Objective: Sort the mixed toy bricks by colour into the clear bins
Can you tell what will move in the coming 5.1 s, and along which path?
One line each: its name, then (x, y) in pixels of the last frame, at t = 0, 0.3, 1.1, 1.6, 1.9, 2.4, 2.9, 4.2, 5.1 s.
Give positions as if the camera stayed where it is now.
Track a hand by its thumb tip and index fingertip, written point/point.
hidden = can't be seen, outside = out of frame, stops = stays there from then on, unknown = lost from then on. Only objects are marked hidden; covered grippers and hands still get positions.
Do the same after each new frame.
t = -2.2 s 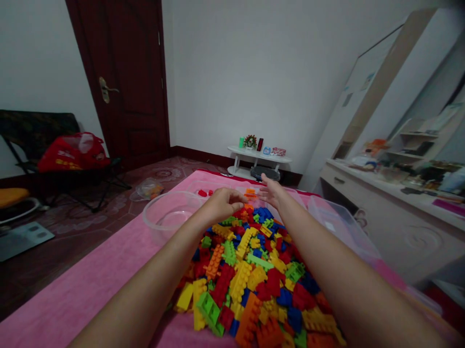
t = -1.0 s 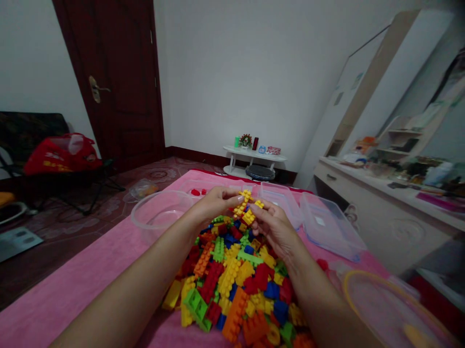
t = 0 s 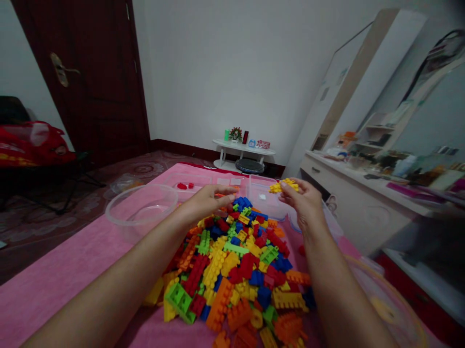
bunch of small yellow bricks: (284, 187) (257, 194) stops
clear rectangular bin with blue-trimmed lid: (328, 220) (328, 220) (311, 212) (312, 212) (312, 212) (314, 214) stops
left hand: (244, 199)/(239, 193) (245, 200)/(240, 195) (242, 200)/(239, 197) (242, 199)/(240, 198) (243, 200)/(240, 199) (242, 201)/(241, 200) (245, 203)/(242, 201) (235, 197)/(238, 196) (233, 196)/(235, 194)
right hand: (280, 183)/(287, 180) (276, 189)/(281, 186) (312, 225)/(311, 229) (312, 227)/(310, 230) (314, 229)/(311, 232) (313, 229)/(311, 232) (310, 236)/(312, 236) unknown

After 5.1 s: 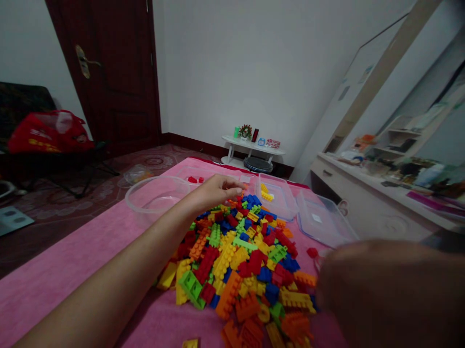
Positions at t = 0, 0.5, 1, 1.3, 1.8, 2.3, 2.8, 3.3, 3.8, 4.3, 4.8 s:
small yellow brick: hidden hidden (252, 233) (267, 214) (276, 207) (283, 200) stops
bunch of small green bricks: hidden hidden hidden hidden (247, 246) (247, 246) (250, 254) (255, 201) (266, 213) (257, 230) (258, 225)
left hand: (246, 192)/(247, 191) (240, 207)/(243, 206) (236, 220)/(242, 219) (234, 216)/(240, 216) (231, 218)/(237, 218) (236, 247)/(240, 247) (240, 261)/(245, 253) (249, 191)/(247, 196) (254, 214)/(253, 204) (255, 228)/(253, 227) (251, 218)/(250, 218)

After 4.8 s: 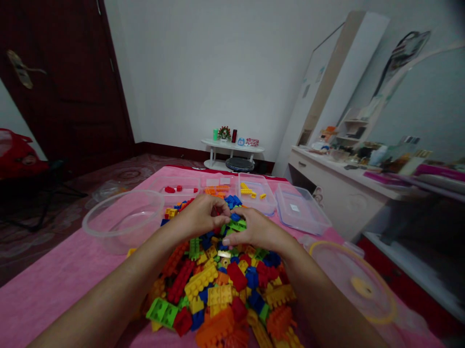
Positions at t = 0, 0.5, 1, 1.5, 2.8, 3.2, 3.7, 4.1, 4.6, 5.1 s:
bunch of small green bricks: (235, 226) (233, 228) (275, 195) (291, 209) stops
bunch of small green bricks: hidden hidden (234, 212) (234, 212) (238, 217) (233, 218) (224, 203) (227, 201) (292, 183) (288, 198)
left hand: (227, 220)/(227, 221) (232, 221)/(230, 220) (227, 215)/(226, 217) (225, 215)/(224, 215) (193, 255)/(207, 243) (193, 257)/(209, 239) (208, 213)/(211, 202) (230, 197)/(230, 187) (224, 194)/(229, 193) (227, 203)/(234, 202)
right hand: (224, 243)/(226, 224) (221, 251)/(224, 202) (271, 189)/(272, 188) (311, 183)/(305, 186) (242, 224)/(238, 219) (240, 225)/(236, 217) (234, 205)/(235, 200) (230, 198)/(226, 197) (291, 179)/(288, 181) (268, 259)/(267, 251)

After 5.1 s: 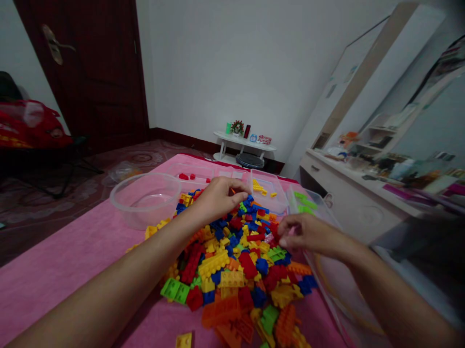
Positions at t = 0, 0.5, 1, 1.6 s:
left hand: (246, 196)/(251, 195) (237, 202)/(240, 198) (234, 220)/(233, 215) (226, 207)/(231, 204)
right hand: (279, 255)/(278, 247) (260, 200)/(259, 202) (243, 196)/(241, 193) (242, 205)/(246, 202)

